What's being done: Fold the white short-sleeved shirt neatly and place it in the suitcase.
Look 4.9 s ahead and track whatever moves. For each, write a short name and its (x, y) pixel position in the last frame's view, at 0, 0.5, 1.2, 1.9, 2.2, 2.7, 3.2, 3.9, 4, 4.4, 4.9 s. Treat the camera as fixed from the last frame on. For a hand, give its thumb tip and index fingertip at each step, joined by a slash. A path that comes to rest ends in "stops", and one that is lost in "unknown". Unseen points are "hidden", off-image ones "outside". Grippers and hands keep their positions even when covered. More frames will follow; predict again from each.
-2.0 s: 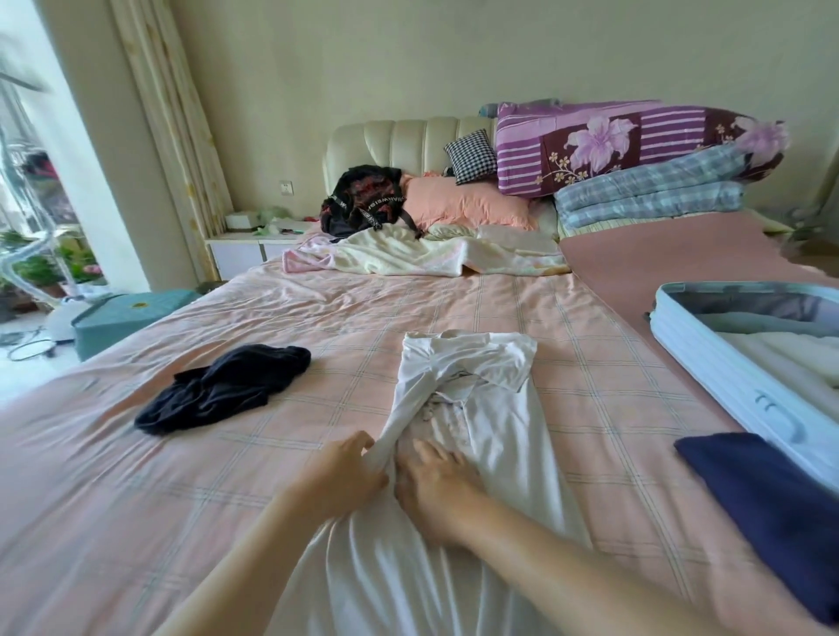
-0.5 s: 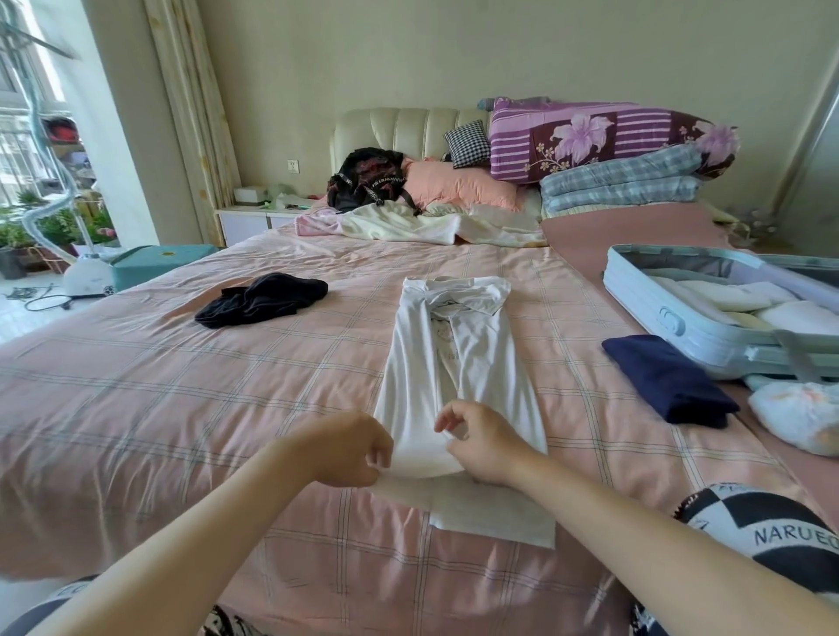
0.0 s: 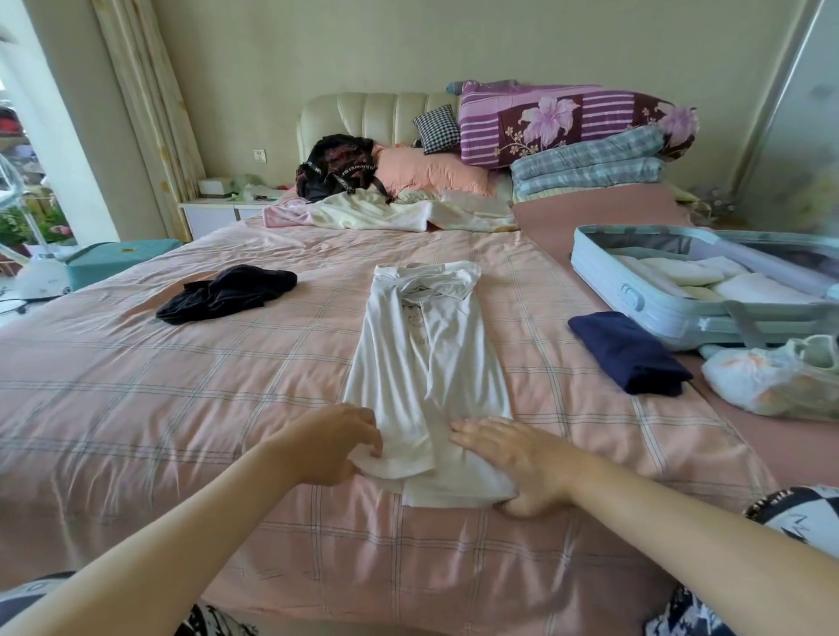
white short-sleeved shirt: (427, 374) (433, 368) (436, 353) (430, 343) (436, 339) (435, 332) (435, 329) (428, 331) (429, 335) (438, 327) (431, 325)
left hand: (361, 461)/(382, 452) (364, 397)/(374, 405) (417, 340)/(430, 336) (382, 400)/(406, 362) (354, 370)/(378, 377) (354, 303)/(368, 295) (430, 353)/(428, 327) (358, 358)/(390, 336) (370, 369)/(395, 338) (365, 337)/(368, 339) (367, 287)/(358, 270)
right hand: (497, 505)/(450, 434) (497, 379)/(504, 388) (464, 326)/(454, 327) (490, 414)/(455, 354) (514, 369)/(515, 377) (500, 299)/(497, 291) (455, 330)/(448, 314) (505, 361)/(465, 336) (502, 371)/(464, 338) (504, 333)/(518, 332) (488, 292)/(495, 277)

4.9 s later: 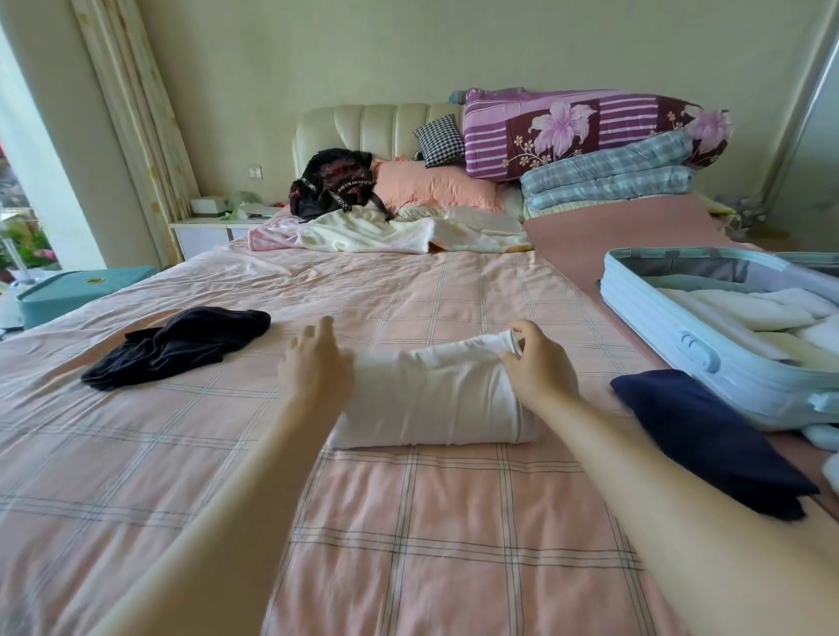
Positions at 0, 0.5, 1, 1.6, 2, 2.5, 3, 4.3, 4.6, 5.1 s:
white short-sleeved shirt: (430, 396) (436, 404) (432, 399) (431, 378) (442, 438) (467, 439) (410, 433) (365, 440) (374, 463) (374, 455)
left hand: (344, 348)/(332, 322) (409, 406)/(393, 378) (352, 433)/(360, 398) (360, 371)/(353, 346) (363, 396)/(340, 395) (458, 431)/(449, 394) (484, 424)/(486, 389) (318, 406)/(325, 380) (376, 386)/(384, 368) (376, 449)/(369, 390)
right hand: (505, 349)/(515, 327) (481, 394)/(482, 368) (532, 433)/(547, 422) (511, 378)/(512, 373) (514, 385)/(531, 373) (491, 409)/(502, 387) (520, 409)/(526, 394) (364, 441)/(376, 383) (354, 432)/(389, 362) (395, 452)/(379, 389)

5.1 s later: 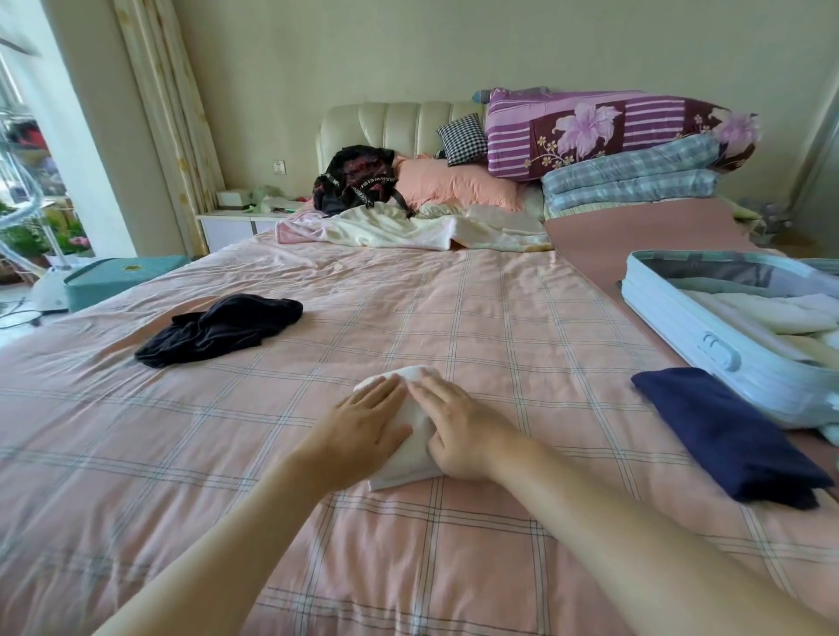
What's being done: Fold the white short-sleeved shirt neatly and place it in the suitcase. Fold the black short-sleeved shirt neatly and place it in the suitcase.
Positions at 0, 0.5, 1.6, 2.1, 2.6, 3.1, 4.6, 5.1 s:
white short-sleeved shirt: (409, 433) (427, 409) (575, 442) (589, 432) (599, 325) (611, 347) (642, 344) (642, 344)
black Superman T-shirt: (220, 328) (220, 328) (220, 328) (220, 328) (220, 328) hidden (287, 308) (440, 336)
left hand: (413, 426)/(404, 374) (443, 459)/(420, 370) (616, 412)/(584, 389) (652, 439)/(619, 384) (625, 346)/(617, 295) (622, 346)/(619, 331) (270, 320)/(275, 302) (418, 352)/(424, 332)
right hand: (428, 431)/(413, 374) (469, 407)/(431, 371) (615, 415)/(602, 376) (652, 436)/(614, 381) (675, 343)/(636, 307) (627, 333)/(635, 324) (321, 314)/(297, 285) (459, 345)/(445, 302)

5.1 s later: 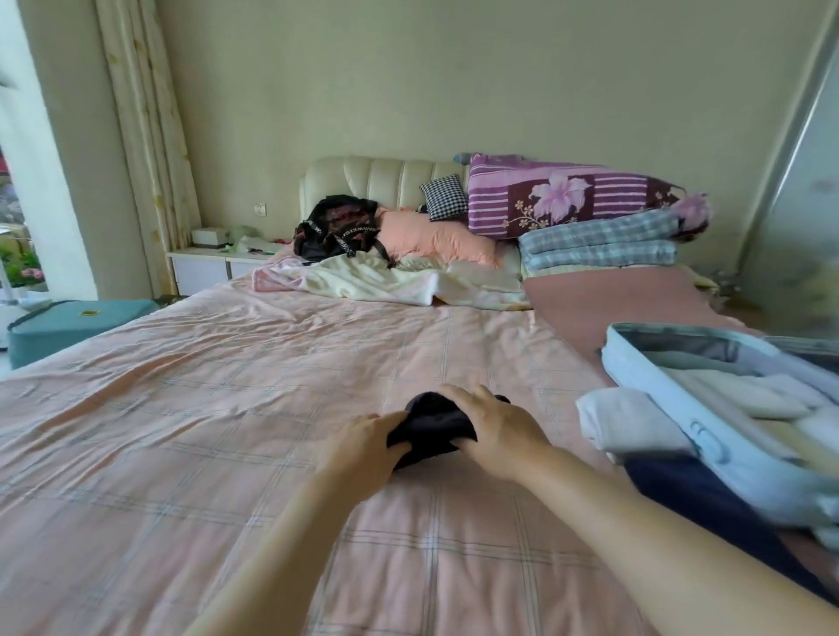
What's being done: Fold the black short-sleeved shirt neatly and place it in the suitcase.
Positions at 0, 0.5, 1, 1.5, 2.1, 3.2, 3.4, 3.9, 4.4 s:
black Superman T-shirt: (433, 425) (431, 510) (441, 490) (433, 497) (420, 488) (492, 584) (491, 573) (483, 573) (485, 551)
left hand: (408, 441)/(414, 417) (345, 505)/(382, 525) (376, 434)/(374, 443) (417, 407)/(437, 367) (385, 428)/(406, 422) (420, 472)/(445, 463) (332, 458)/(329, 441) (440, 470)/(449, 447) (377, 437)/(414, 445)
right hand: (452, 433)/(438, 386) (450, 484)/(453, 497) (542, 421)/(531, 410) (523, 451)/(511, 424) (480, 507)/(457, 417) (568, 446)/(572, 445) (636, 492)/(634, 484) (546, 445)/(546, 449) (569, 404)/(569, 429)

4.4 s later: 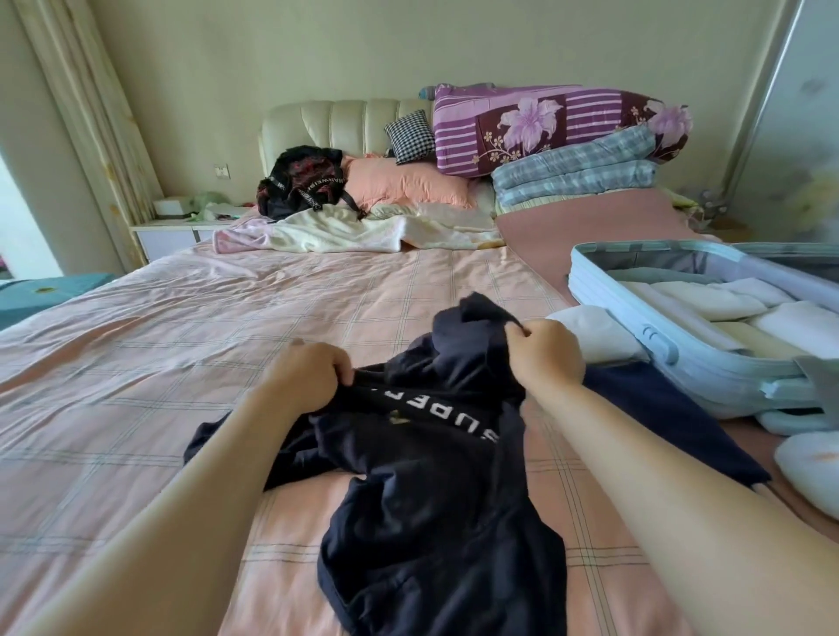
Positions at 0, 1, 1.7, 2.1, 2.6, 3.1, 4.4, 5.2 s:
black Superman T-shirt: (439, 472) (386, 458) (368, 470) (387, 405) (345, 390) (329, 372) (352, 466) (370, 435)
left hand: (314, 370)/(353, 374) (240, 447)/(275, 456) (225, 366)/(247, 362) (349, 302)/(346, 272) (263, 342)/(275, 336) (388, 403)/(421, 404) (427, 443)/(438, 454) (311, 330)/(327, 325)
right hand: (512, 320)/(516, 346) (372, 533)/(383, 537) (317, 369)/(308, 371) (429, 306)/(432, 276) (385, 369)/(374, 336) (450, 406)/(440, 401) (435, 407)/(456, 433) (399, 333)/(382, 329)

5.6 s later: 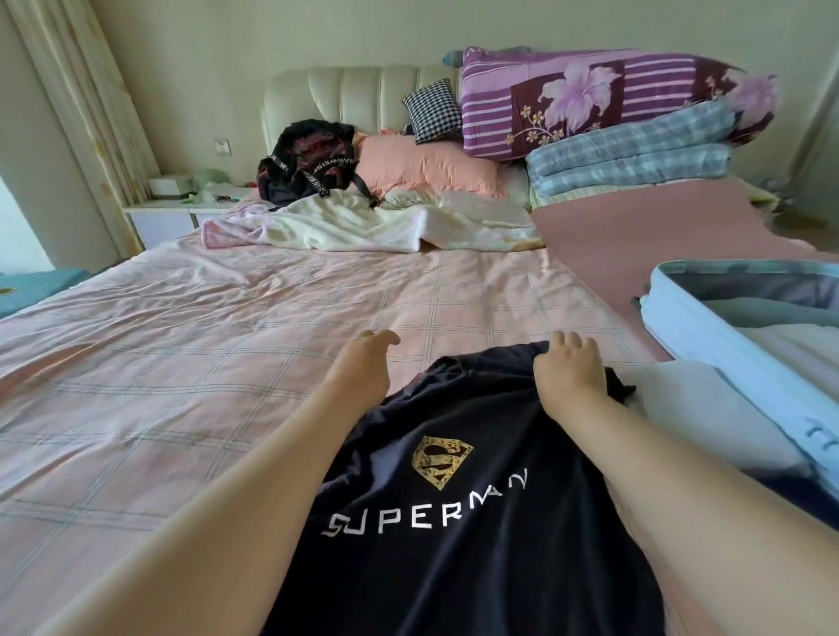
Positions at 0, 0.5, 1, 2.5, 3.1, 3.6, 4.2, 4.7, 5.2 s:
black Superman T-shirt: (465, 518) (430, 533) (429, 514) outside outside (495, 529) (404, 548) (378, 551) (370, 555)
left hand: (365, 368)/(395, 337) (330, 417)/(330, 432) (281, 398)/(260, 394) outside (537, 443)/(551, 441) (534, 381)/(558, 343) (366, 380)/(361, 367) (282, 400)/(286, 354) (369, 438)/(367, 401)
right hand: (554, 381)/(550, 368) (412, 398)/(403, 400) (378, 377)/(378, 344) outside (656, 451)/(612, 424) (586, 408)/(589, 398) (391, 392)/(384, 377) (405, 404)/(392, 366) (406, 408)/(400, 371)

